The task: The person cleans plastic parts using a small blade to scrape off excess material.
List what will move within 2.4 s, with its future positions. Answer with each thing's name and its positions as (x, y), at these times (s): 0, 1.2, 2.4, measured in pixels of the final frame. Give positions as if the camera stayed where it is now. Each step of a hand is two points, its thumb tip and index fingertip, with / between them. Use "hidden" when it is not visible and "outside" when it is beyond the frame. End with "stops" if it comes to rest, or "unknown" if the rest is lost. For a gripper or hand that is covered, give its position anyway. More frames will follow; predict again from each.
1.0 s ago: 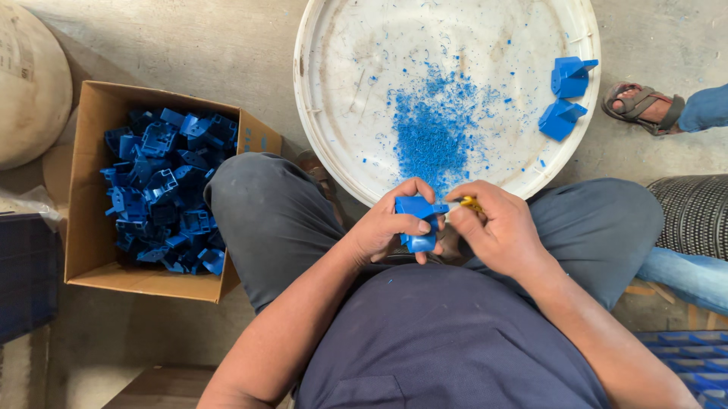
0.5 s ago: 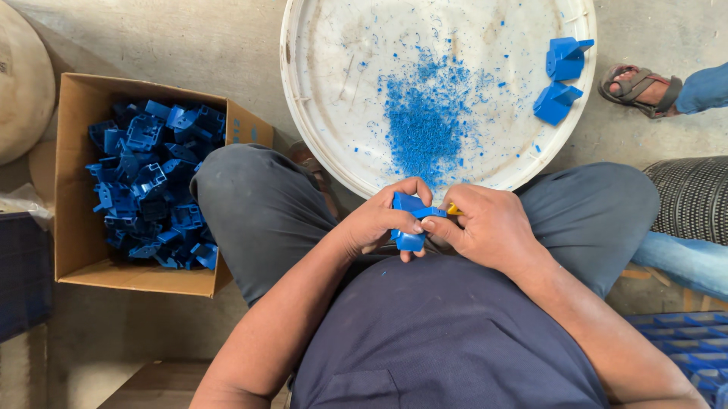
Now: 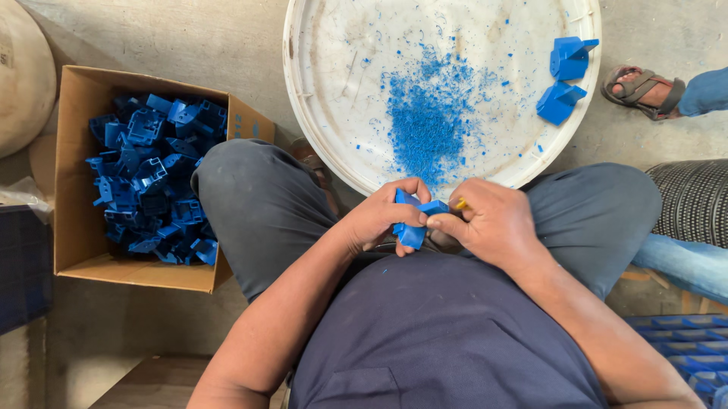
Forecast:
yellow-handled blade: (461, 204) (500, 204) (448, 193)
left hand: (423, 217)/(426, 208) (420, 206)/(415, 212) (238, 184)/(189, 157)
right hand: (429, 222)/(458, 209) (439, 225)/(471, 213) (433, 205)/(437, 183)

